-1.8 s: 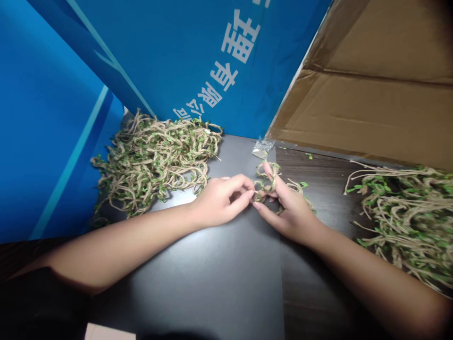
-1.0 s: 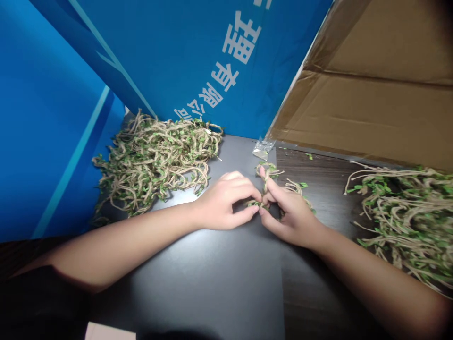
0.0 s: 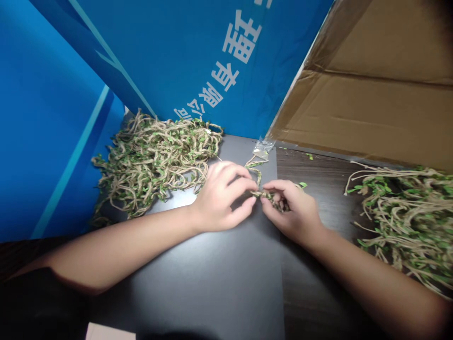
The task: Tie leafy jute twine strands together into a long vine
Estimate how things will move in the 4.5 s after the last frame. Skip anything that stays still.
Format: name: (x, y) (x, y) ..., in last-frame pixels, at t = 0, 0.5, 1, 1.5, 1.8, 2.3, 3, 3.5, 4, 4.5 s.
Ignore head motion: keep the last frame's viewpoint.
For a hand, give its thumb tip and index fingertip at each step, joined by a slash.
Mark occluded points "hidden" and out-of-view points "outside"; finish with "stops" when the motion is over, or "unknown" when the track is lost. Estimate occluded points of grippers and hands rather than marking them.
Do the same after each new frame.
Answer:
left hand: (254, 199)/(258, 189) (255, 202)/(250, 203) (251, 201)/(247, 203) (251, 203)/(247, 199) (252, 203)/(250, 201) (251, 202)/(249, 203) (248, 198)/(245, 200) stops
right hand: (266, 198)/(264, 189) (261, 205)/(256, 201) (257, 205)/(256, 204) (258, 206)/(258, 208) (258, 206)/(258, 209) (258, 207)/(258, 209) (258, 204)/(259, 203) (255, 206)/(256, 208) (261, 204)/(264, 210) (259, 205)/(259, 207)

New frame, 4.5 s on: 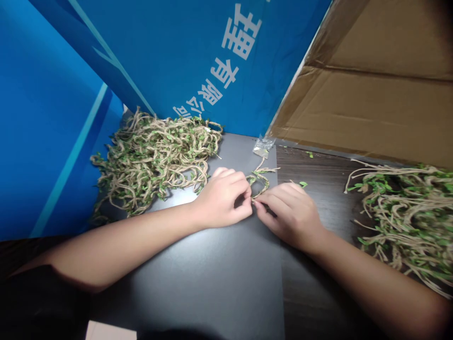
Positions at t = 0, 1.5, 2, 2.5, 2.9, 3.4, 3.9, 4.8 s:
right hand: (258, 203)/(258, 205) (264, 197)/(263, 199) (259, 200)/(260, 200) (258, 204)/(258, 202) (264, 196)/(262, 186) (256, 204)/(254, 201) (265, 198)/(258, 190) (265, 200)/(266, 201)

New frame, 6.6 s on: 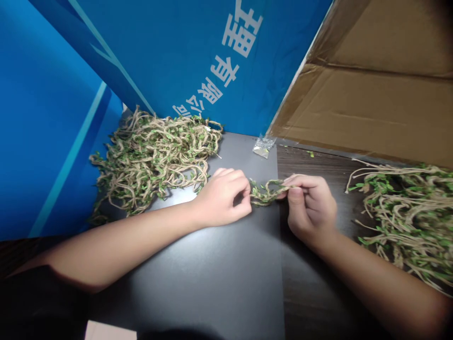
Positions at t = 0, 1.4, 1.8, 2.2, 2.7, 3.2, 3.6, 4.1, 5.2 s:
left hand: (247, 196)/(244, 199) (245, 201)/(247, 200) (241, 190)/(249, 197) (242, 191)/(251, 193) (258, 206)/(259, 200) (255, 199)/(254, 194) (253, 200)/(253, 199) (251, 198)/(251, 199) (252, 199)/(250, 200)
right hand: (287, 189)/(284, 188) (256, 203)/(257, 201) (260, 204)/(260, 202) (258, 202)/(261, 203) (261, 199)/(262, 205) (261, 202)/(266, 211) (260, 204)/(265, 213) (257, 200)/(258, 202) (262, 199)/(265, 206)

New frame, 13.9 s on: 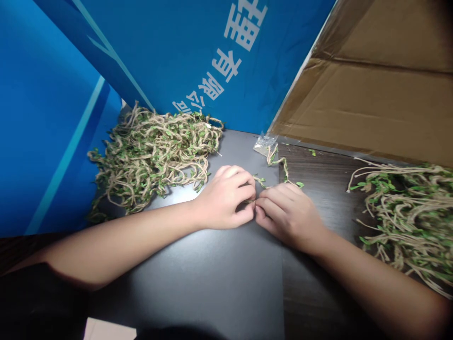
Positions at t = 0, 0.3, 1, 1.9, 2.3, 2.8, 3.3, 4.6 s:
left hand: (253, 204)/(250, 203) (250, 204)/(249, 200) (251, 203)/(248, 206) (250, 202)/(247, 205) (250, 200)/(248, 202) (253, 197)/(250, 204) stops
right hand: (257, 207)/(259, 210) (257, 207)/(258, 212) (261, 208)/(258, 211) (257, 205)/(260, 208) (260, 205)/(259, 209) (260, 203)/(262, 208) (256, 203)/(258, 205) (261, 198)/(262, 201)

